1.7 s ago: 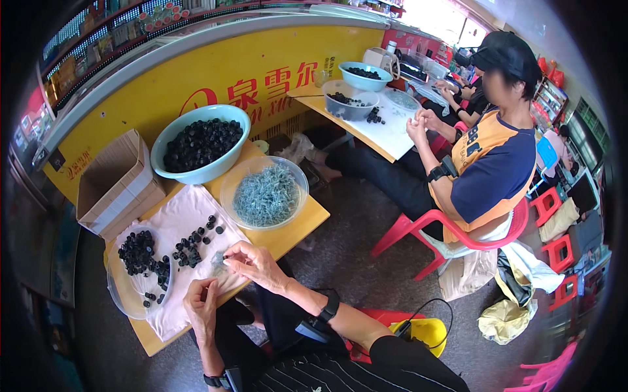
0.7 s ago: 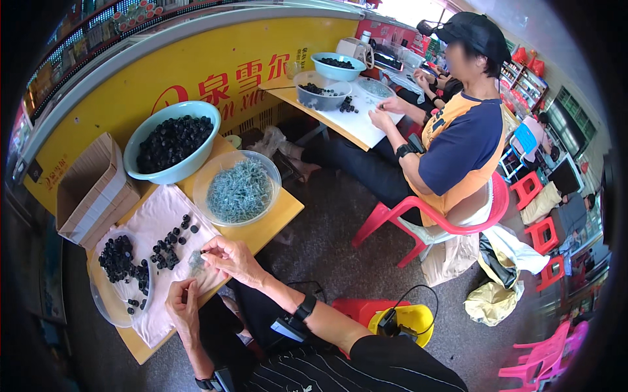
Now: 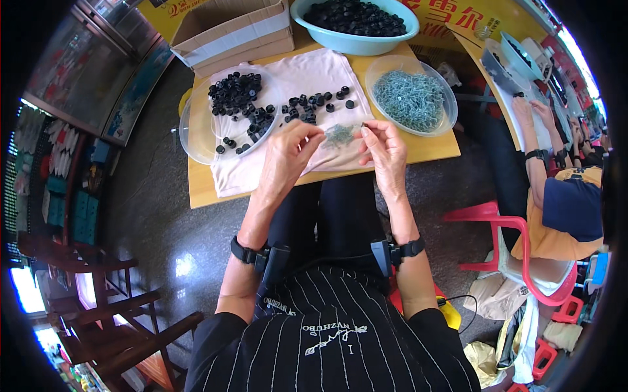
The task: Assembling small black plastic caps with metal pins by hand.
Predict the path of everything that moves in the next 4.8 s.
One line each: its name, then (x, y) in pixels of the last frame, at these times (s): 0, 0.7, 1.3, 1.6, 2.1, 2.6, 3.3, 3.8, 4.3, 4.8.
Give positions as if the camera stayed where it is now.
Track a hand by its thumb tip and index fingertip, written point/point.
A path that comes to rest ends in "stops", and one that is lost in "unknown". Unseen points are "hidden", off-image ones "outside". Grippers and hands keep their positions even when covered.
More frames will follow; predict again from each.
black plastic insert with metal pin: (364, 124) (363, 134) (350, 129) (349, 126) (335, 125) (334, 133) (343, 137) (340, 135) (339, 116) hidden
round black plastic cap: (349, 104) (347, 106) (324, 130) (323, 130) (318, 127) (326, 131) (337, 136) (337, 133) (335, 113) hidden
left hand: (322, 139)/(320, 135) (343, 114)/(344, 104) (320, 143)/(317, 126) (319, 143)/(318, 126) (312, 137)/(315, 123) unknown
right hand: (365, 132)/(364, 126) (363, 142)/(364, 132) (358, 132)/(351, 124) (358, 126)/(348, 121) (339, 134)/(339, 117) (340, 143)/(340, 126) (350, 142)/(347, 127) (345, 147)/(344, 125) (347, 121)/(345, 104) (358, 36)/(359, 28)

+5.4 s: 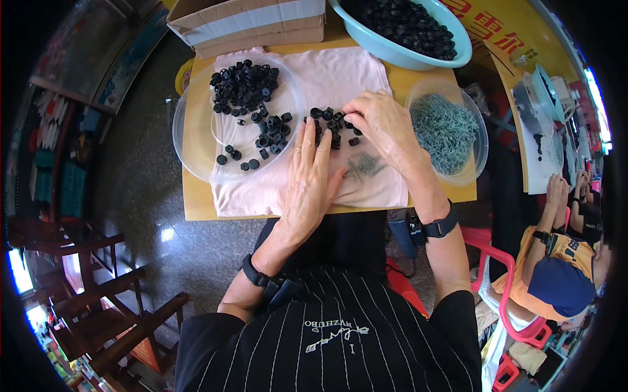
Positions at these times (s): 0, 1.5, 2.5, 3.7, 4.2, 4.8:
small black plastic insert: hidden (360, 176) (374, 189) (376, 184) (380, 185) (373, 189)
thin metal pin: hidden hidden hidden (354, 176) (371, 187) (366, 194)
left hand: (338, 169)/(330, 131) (351, 180)/(352, 167) (344, 178)/(345, 171) (346, 174)/(349, 167) (363, 194)/(362, 182) (355, 201)/(357, 192)
right hand: (350, 117)/(350, 111) (373, 177)/(367, 172) (374, 196)/(380, 187) (377, 193)/(380, 183) (390, 190)/(380, 178) (384, 193)/(374, 184)

